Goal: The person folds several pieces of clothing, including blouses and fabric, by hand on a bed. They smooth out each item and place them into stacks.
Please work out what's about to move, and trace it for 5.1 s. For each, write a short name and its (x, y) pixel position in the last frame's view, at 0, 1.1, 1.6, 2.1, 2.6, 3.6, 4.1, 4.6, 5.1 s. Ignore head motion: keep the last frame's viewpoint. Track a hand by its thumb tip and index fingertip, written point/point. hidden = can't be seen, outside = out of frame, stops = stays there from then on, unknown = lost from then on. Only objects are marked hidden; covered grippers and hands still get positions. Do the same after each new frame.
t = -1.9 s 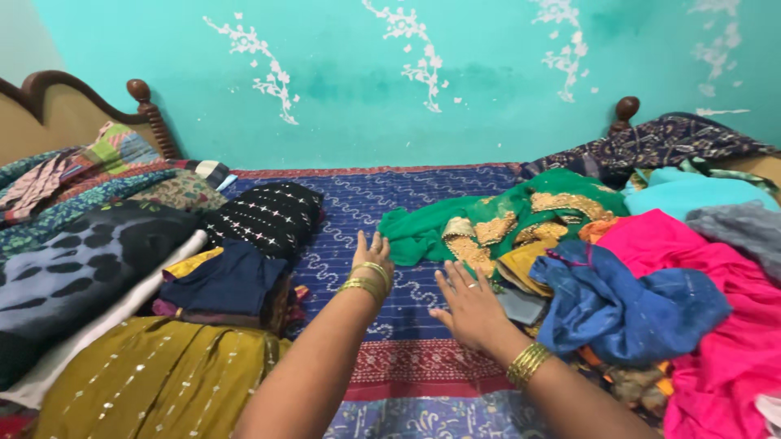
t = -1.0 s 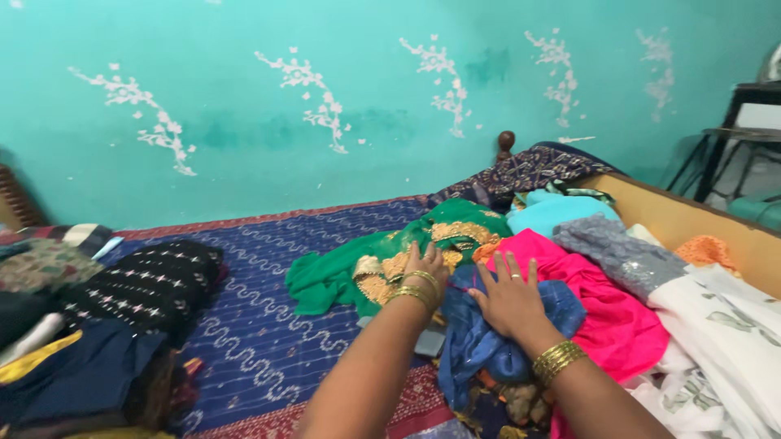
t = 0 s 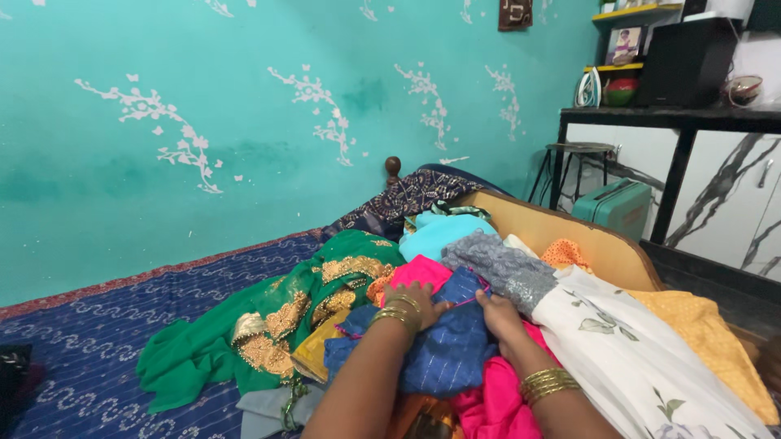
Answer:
blue striped blouse with pink trim: (442, 341) outside outside outside outside outside outside outside outside
left hand: (451, 306)/(430, 285) (128, 424)/(124, 412) outside outside outside outside outside outside (41, 407)/(22, 401)
right hand: (480, 293)/(474, 300) (296, 356)/(295, 341) outside outside/(258, 434) (279, 423)/(284, 401) outside/(298, 423) (295, 403)/(307, 374) (272, 310)/(265, 297) (257, 352)/(263, 333)

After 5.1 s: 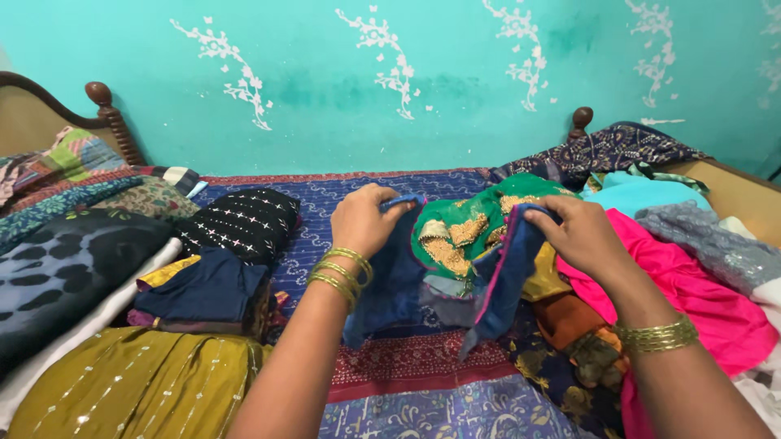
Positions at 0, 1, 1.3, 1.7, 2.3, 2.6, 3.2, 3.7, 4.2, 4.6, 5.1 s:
blue striped blouse with pink trim: (498, 280) (474, 291) (486, 298) (444, 271) (466, 244) (506, 275) (422, 258) (432, 292) (422, 317) (408, 332) (415, 329)
left hand: (411, 206)/(395, 201) (476, 216)/(466, 200) (484, 225)/(477, 220) (447, 177)/(443, 166) (411, 190)/(403, 182) (403, 181)/(401, 180) (372, 176)/(359, 175) (362, 185)/(352, 177) (374, 344)/(378, 317) (393, 286)/(397, 267) (422, 346)/(412, 319)
right hand: (532, 216)/(534, 205) (509, 212)/(487, 188) (507, 227)/(496, 206) (504, 279)/(500, 269) (537, 198)/(527, 187) (555, 193)/(520, 191) (472, 284)/(487, 237) (484, 245)/(482, 227) (470, 353)/(454, 333) (428, 355)/(437, 334) (431, 347)/(437, 325)

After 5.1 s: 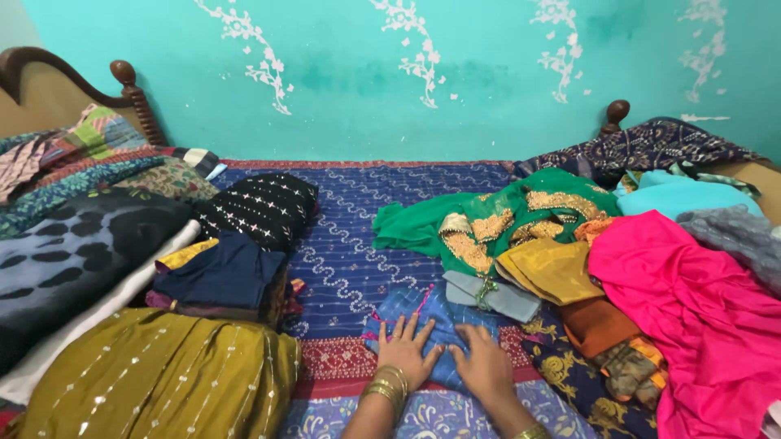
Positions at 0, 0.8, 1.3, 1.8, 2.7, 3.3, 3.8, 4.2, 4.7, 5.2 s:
blue striped blouse with pink trim: (437, 329) (438, 333) (438, 333) (438, 333) (438, 333) (445, 332) (417, 312) (202, 234) (191, 266) (201, 269)
left hand: (441, 347)/(431, 318) (421, 338)/(375, 312) (423, 341)/(372, 310) (423, 337)/(389, 327) (365, 299)/(375, 294) (422, 325)/(388, 305) (393, 307)/(382, 275) (170, 229)/(96, 200) (216, 273)/(189, 263) (449, 301)/(438, 275)
right hand: (451, 348)/(457, 325) (461, 340)/(464, 322) (467, 342)/(484, 325) (464, 340)/(489, 323) (453, 357)/(469, 312) (457, 352)/(468, 319) (433, 349)/(428, 300) (238, 256)/(244, 224) (293, 303)/(299, 267) (467, 334)/(475, 297)

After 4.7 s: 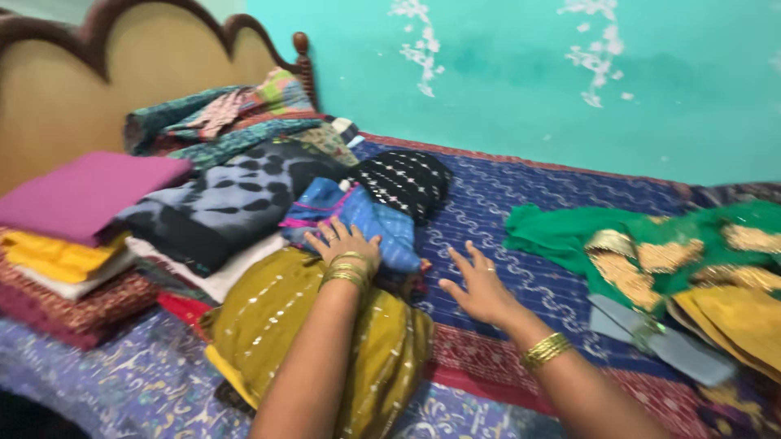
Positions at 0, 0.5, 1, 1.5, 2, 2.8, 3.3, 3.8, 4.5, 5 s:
light grey-blue folded cloth: (659, 339) (659, 339) (654, 329) (657, 322) (637, 354) outside (630, 335) (600, 369) (606, 362) (607, 361)
left hand: (378, 236)/(354, 220) (624, 334)/(609, 299) (635, 357)/(616, 335) (615, 311)/(611, 302) (578, 314)/(547, 278) (561, 291)/(541, 277) (559, 289)/(540, 279) (562, 347)/(527, 312) (556, 309)/(555, 312) (546, 335)/(555, 331)
right hand: (441, 284)/(452, 249) (624, 377)/(643, 337) (717, 330)/(716, 330) (771, 327)/(767, 321) (707, 342)/(710, 330) outside (645, 342)/(634, 333) (649, 364)/(669, 348) (628, 368)/(612, 359) (673, 384)/(634, 367)

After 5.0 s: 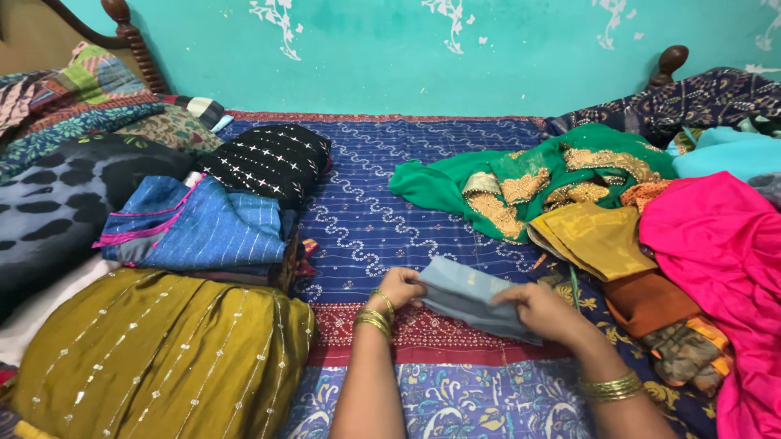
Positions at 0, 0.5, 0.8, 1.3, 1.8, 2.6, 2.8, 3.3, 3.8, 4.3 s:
light grey-blue folded cloth: (478, 299) (474, 300) (474, 302) (475, 302) (478, 306) (479, 298) (474, 274) (472, 314) stops
left hand: (424, 291)/(432, 284) (426, 285)/(428, 290) (433, 286)/(423, 291) (425, 279)/(418, 278) (443, 315)/(452, 276) (428, 279)/(430, 272) (415, 266)/(419, 261) (445, 301)/(440, 280) (442, 310)/(417, 283) (445, 307)/(419, 280)
right hand: (523, 308)/(492, 301) (501, 338)/(476, 318) (503, 340)/(482, 324) (481, 349)/(469, 330) (438, 279)/(455, 269) (520, 312)/(523, 296) (539, 297)/(532, 286) (505, 300)/(505, 280) (513, 306)/(537, 289) (504, 307)/(510, 294)

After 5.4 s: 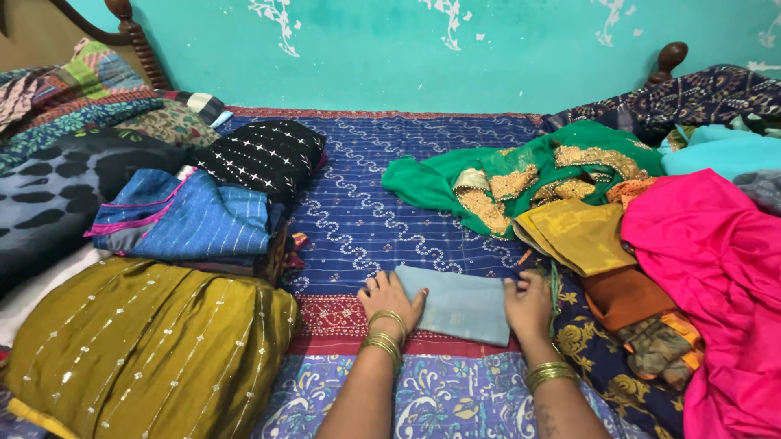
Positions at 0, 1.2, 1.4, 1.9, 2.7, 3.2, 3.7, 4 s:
light grey-blue folded cloth: (454, 304) (454, 304) (454, 304) (446, 294) (448, 281) (421, 286) (144, 295) (95, 345)
left hand: (424, 291)/(390, 272) (403, 282)/(383, 266) (403, 283)/(383, 268) (398, 271)/(389, 283) (411, 281)/(400, 269) (355, 289)/(358, 273) (46, 258)/(38, 245) (7, 336)/(16, 315)
right hand: (508, 278)/(523, 274) (401, 317)/(409, 285) (446, 303)/(465, 278) (471, 299)/(508, 287) (488, 287)/(494, 275) (467, 285)/(467, 272) (212, 333)/(213, 300) (132, 389)/(137, 350)

